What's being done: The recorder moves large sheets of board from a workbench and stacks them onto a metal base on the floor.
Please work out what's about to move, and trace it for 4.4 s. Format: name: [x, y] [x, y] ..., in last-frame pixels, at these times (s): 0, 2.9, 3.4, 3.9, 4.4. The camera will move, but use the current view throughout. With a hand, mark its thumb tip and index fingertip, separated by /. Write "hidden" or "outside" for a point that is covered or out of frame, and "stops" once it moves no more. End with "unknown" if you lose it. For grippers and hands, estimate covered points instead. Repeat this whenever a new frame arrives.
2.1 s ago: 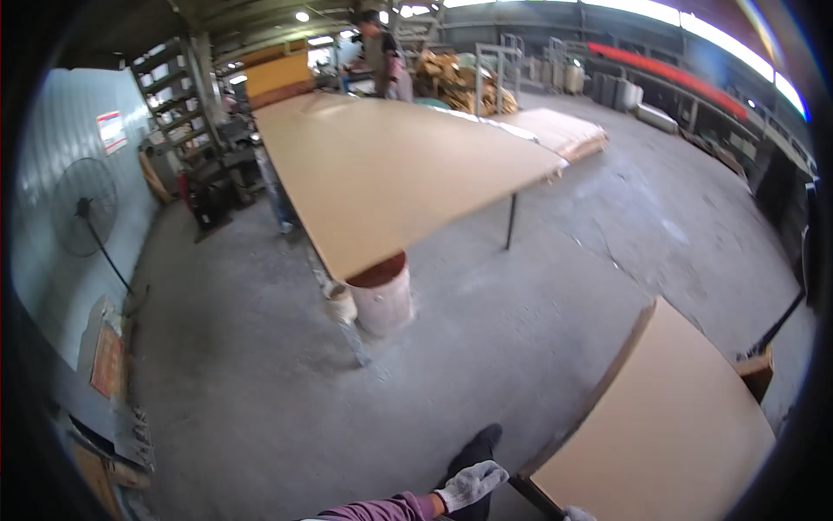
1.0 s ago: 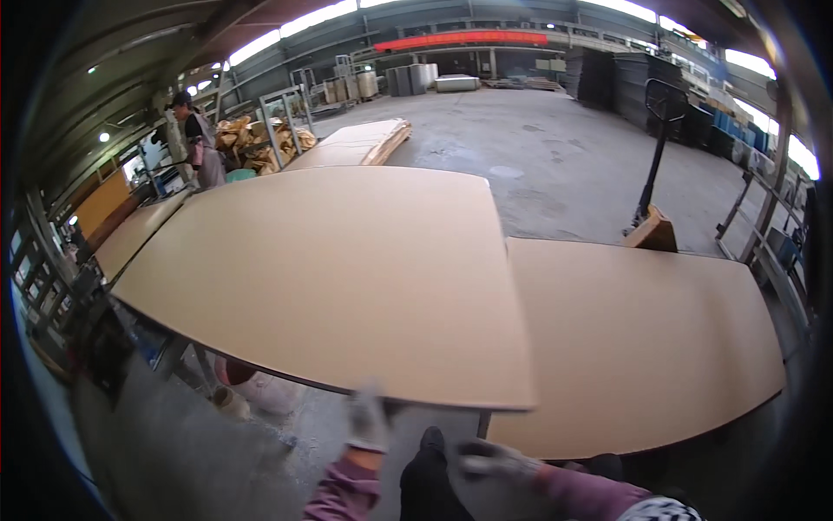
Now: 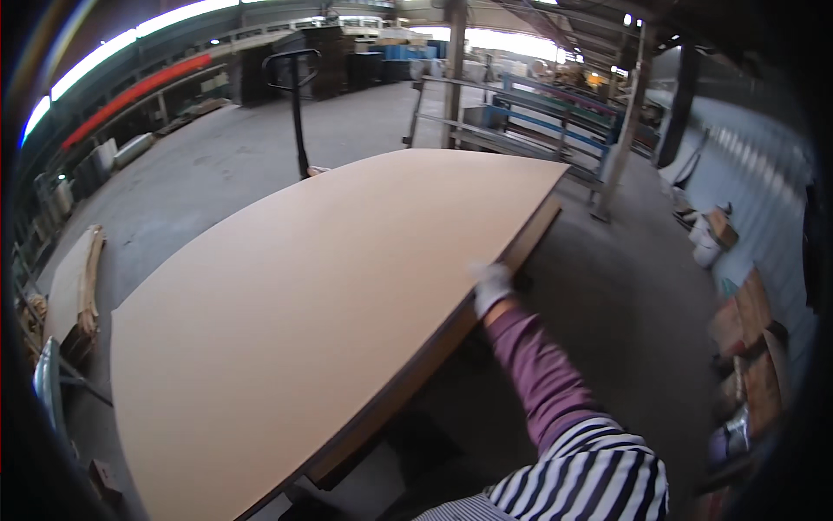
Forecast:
large tan board sheet: [306, 306] [323, 299] [323, 299] hidden hidden
large tan board sheet: hidden [95, 419] [212, 343] [316, 328] [316, 312]
right hand: [466, 267]/[467, 272] [254, 426]/[247, 434] [486, 217]/[475, 222] [436, 346]/[439, 340] [442, 361]/[444, 364]

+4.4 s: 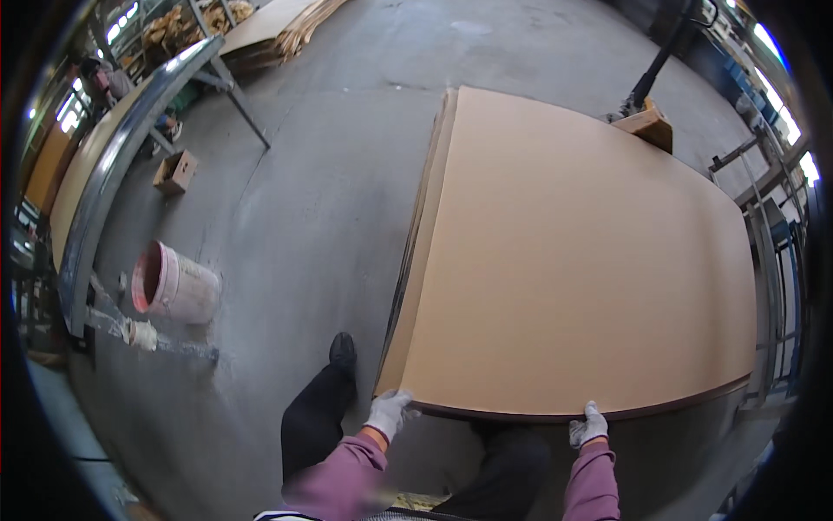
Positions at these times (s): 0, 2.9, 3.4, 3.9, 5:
large tan board sheet: [586, 260] [647, 362] [647, 362] hidden hidden
large tan board sheet: [74, 195] [158, 211] [533, 324] [609, 321] [523, 233]
left hand: [405, 392]/[407, 389] [232, 367]/[234, 339] [78, 343]/[86, 331] [375, 431]/[380, 422] [394, 400]/[392, 409]
right hand: [590, 403]/[587, 404] [353, 400]/[363, 374] [782, 360]/[772, 356] [616, 418]/[618, 410] [420, 324]/[415, 305]

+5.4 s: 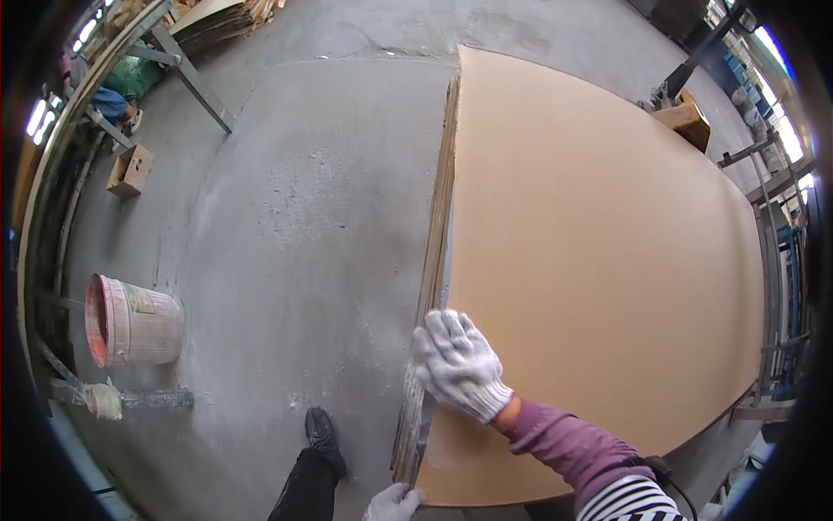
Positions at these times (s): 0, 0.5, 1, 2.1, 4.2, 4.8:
large tan board sheet: [599, 274] [613, 302] hidden hidden hidden hidden
large tan board sheet: [39, 191] [39, 191] hidden [731, 461] [730, 435] [730, 435]
left hand: [420, 491]/[415, 489] [376, 487]/[372, 482] [159, 517]/[161, 501] outside [169, 438]/[184, 449] [97, 434]/[100, 426]
right hand: [434, 311]/[435, 273] [445, 488]/[442, 473] outside [703, 464]/[702, 447] [683, 479]/[676, 486] outside

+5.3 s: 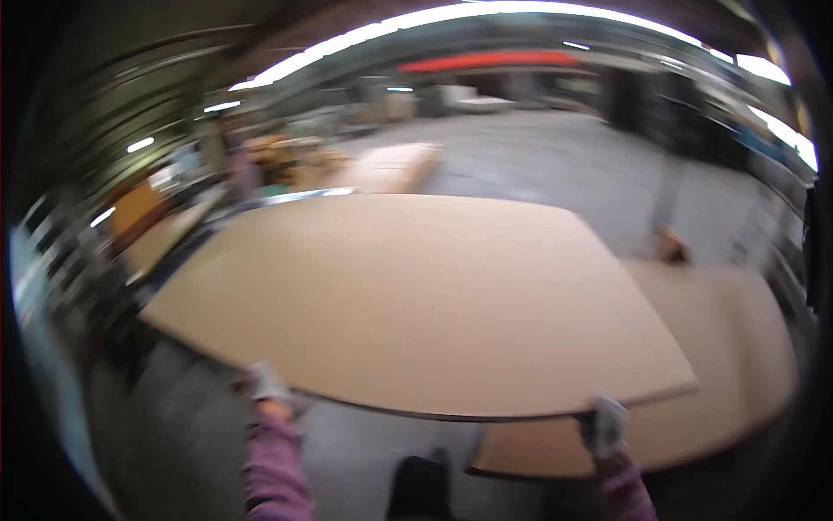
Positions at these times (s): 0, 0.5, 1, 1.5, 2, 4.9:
large tan board sheet: [410, 293] [733, 372] [669, 360] [609, 342] [655, 340] hidden
large tan board sheet: [172, 231] [172, 231] [172, 231] [172, 231] hidden [628, 349]
left hand: [275, 378]/[266, 375] [306, 405]/[312, 401] [423, 449]/[429, 448] [472, 448]/[468, 447] [414, 452]/[414, 447] [215, 379]/[214, 381]
right hand: [589, 405]/[592, 418] [735, 385]/[727, 392] [623, 467]/[623, 467] [638, 454]/[636, 458] [641, 442]/[640, 453] [774, 375]/[774, 372]

